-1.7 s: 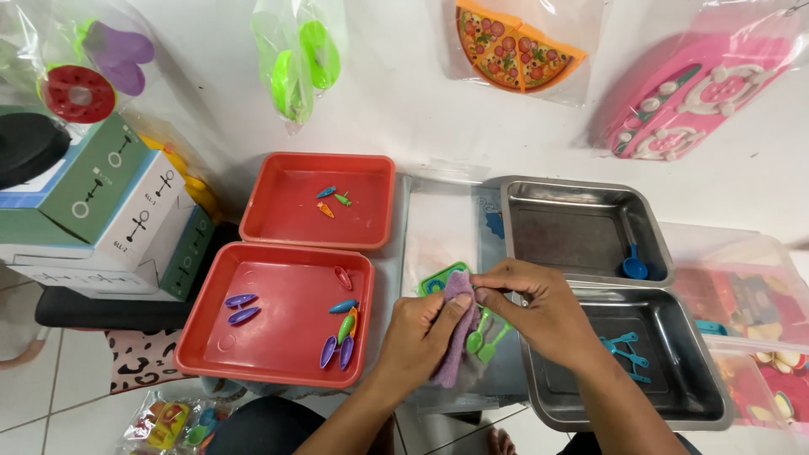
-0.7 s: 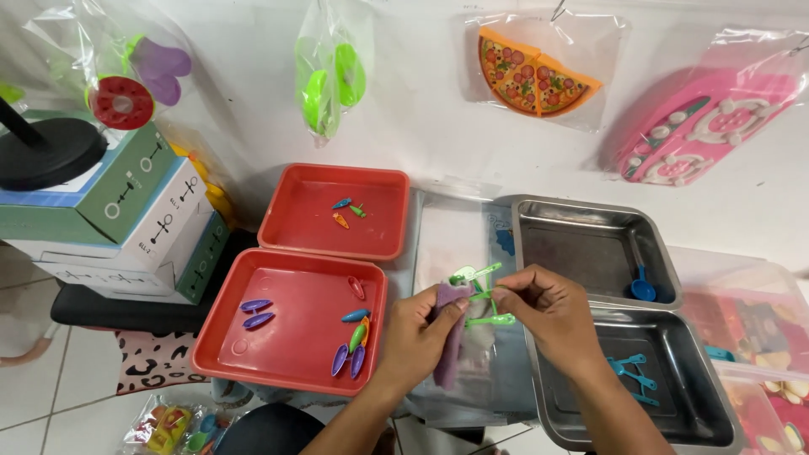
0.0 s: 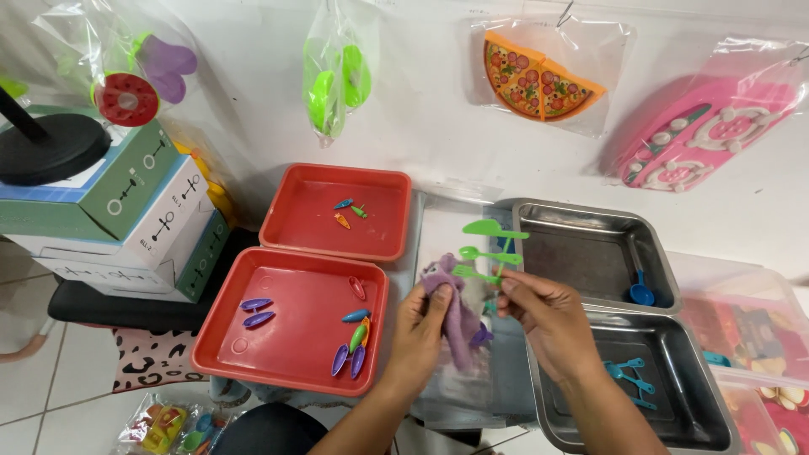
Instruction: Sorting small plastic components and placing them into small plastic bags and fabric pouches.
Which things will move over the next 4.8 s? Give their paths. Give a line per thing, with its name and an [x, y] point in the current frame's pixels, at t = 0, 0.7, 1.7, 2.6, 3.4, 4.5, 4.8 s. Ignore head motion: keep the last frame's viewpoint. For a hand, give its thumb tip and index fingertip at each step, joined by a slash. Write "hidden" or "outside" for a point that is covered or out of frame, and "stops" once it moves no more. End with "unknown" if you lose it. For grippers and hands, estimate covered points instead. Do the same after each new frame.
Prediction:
purple cloth: [451, 313] [453, 323] [436, 318] [474, 338] [552, 273] [534, 278] [516, 274]
green toy cutlery set: [489, 253] [478, 267] [461, 335] stops
blue and orange toy vegetable pair: [343, 212] [343, 212] [343, 212] [343, 212] [343, 212] [365, 201] [487, 272]
left hand: [448, 292]/[462, 288] [461, 301]/[464, 297] [429, 303]/[441, 249] [458, 300]/[467, 284] [330, 204]/[344, 185] [363, 214]/[367, 199] [480, 284]/[480, 270]
right hand: [510, 288]/[499, 274] [478, 314]/[481, 293] [484, 289]/[481, 286] [489, 323]/[484, 314] [562, 260]/[552, 238] [541, 268]/[538, 263] [515, 278]/[530, 286]

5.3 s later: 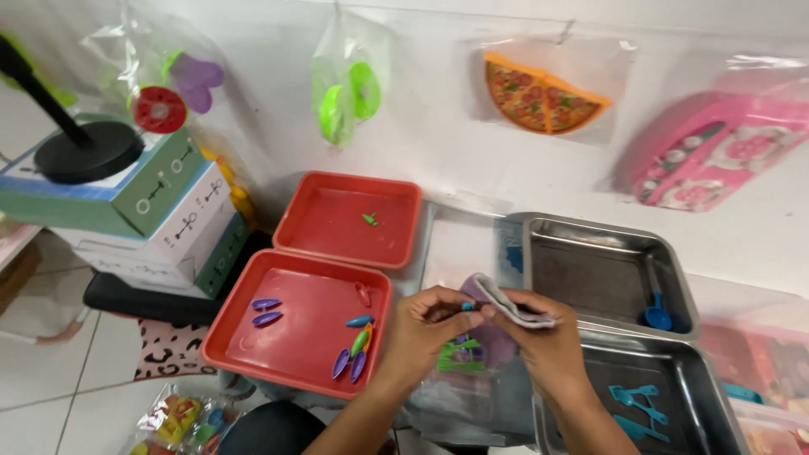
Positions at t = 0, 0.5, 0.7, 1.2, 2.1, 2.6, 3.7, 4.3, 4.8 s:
purple cloth: [498, 313] [490, 313] [498, 318] [524, 300] [501, 305] [491, 334] [524, 342] [551, 290] [518, 300]
purple toy eggplant pair: [267, 311] [267, 311] [267, 311] [267, 311] [267, 311] [267, 311] [267, 311] [282, 300] [341, 296]
left hand: [466, 319]/[462, 307] [450, 317]/[441, 306] [461, 318]/[451, 306] [468, 323]/[459, 315] [476, 315]/[476, 309] [471, 325]/[473, 320] [498, 352]/[503, 322] [277, 308]/[278, 292] [327, 284]/[336, 287]
right hand: [466, 337]/[468, 307] [453, 327]/[451, 311] [469, 321]/[465, 309] [533, 280]/[540, 282] [496, 300]/[495, 295] [513, 344]/[484, 311] [540, 337]/[530, 320] [576, 276]/[564, 269] [537, 289]/[527, 280]

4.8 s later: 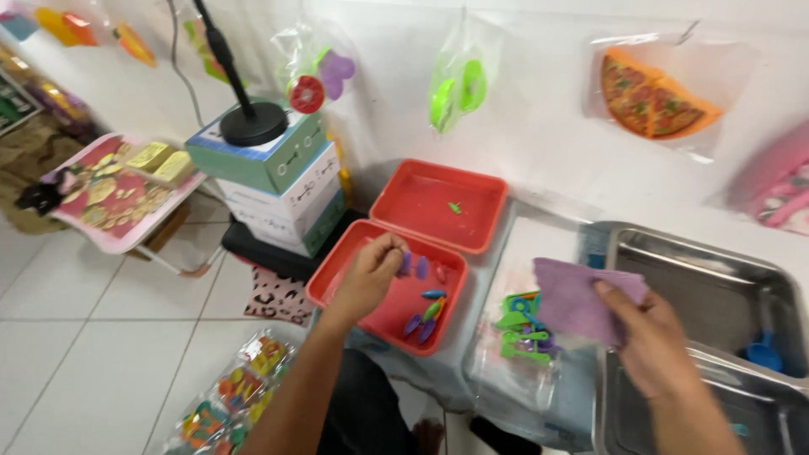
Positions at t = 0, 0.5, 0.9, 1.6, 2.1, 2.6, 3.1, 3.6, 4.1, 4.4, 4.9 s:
purple cloth: [585, 301] [586, 286] [567, 299] [560, 303] [553, 302] [537, 288] [538, 271] [570, 311] [727, 298] [724, 292] [571, 316]
purple toy eggplant pair: [413, 265] [558, 291] [538, 297] [534, 293] [526, 283] [524, 276] [526, 270] [535, 283] [548, 327] [555, 328] hidden
left hand: [402, 256]/[409, 260] [542, 287]/[554, 282] [538, 313]/[541, 299] [529, 308]/[528, 295] [522, 299]/[523, 294] [521, 295]/[530, 286] [518, 294]/[533, 281] [530, 298]/[533, 289] [547, 321]/[545, 316] [555, 313]/[550, 300] [557, 303]/[555, 301]
right hand: [608, 292]/[597, 284] [568, 308]/[591, 281] [555, 315]/[557, 293] [553, 312]/[555, 301] [539, 308]/[540, 289] [551, 326]/[530, 279] [544, 338]/[519, 284] [592, 322]/[582, 292] [758, 274]/[754, 290] [743, 277]/[747, 278] [614, 286]/[612, 312]

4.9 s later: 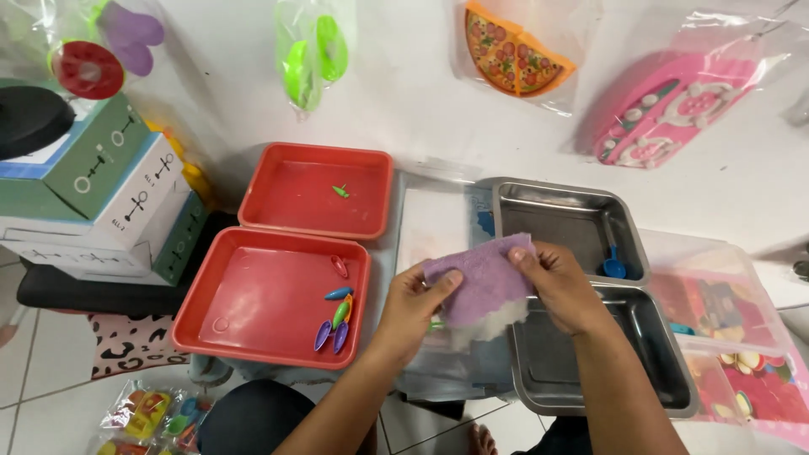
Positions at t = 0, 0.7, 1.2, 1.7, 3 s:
purple cloth: [480, 286] [465, 285] [464, 302] [483, 270] [483, 204]
green toy cutlery set: [437, 322] [437, 322] [437, 322] [437, 322] [428, 256]
green toy stove plate: [445, 287] [445, 287] [445, 287] [445, 287] [426, 245]
purple toy pan: [452, 314] [452, 314] [452, 314] [452, 314] [452, 262]
left hand: [465, 276]/[462, 273] [447, 297]/[440, 258] [446, 309]/[439, 271] [438, 281]/[434, 260] [415, 327]/[415, 266]
right hand: [510, 247]/[512, 271] [496, 268]/[491, 266] [488, 290]/[490, 276] [518, 252]/[515, 251] [443, 279]/[436, 255]

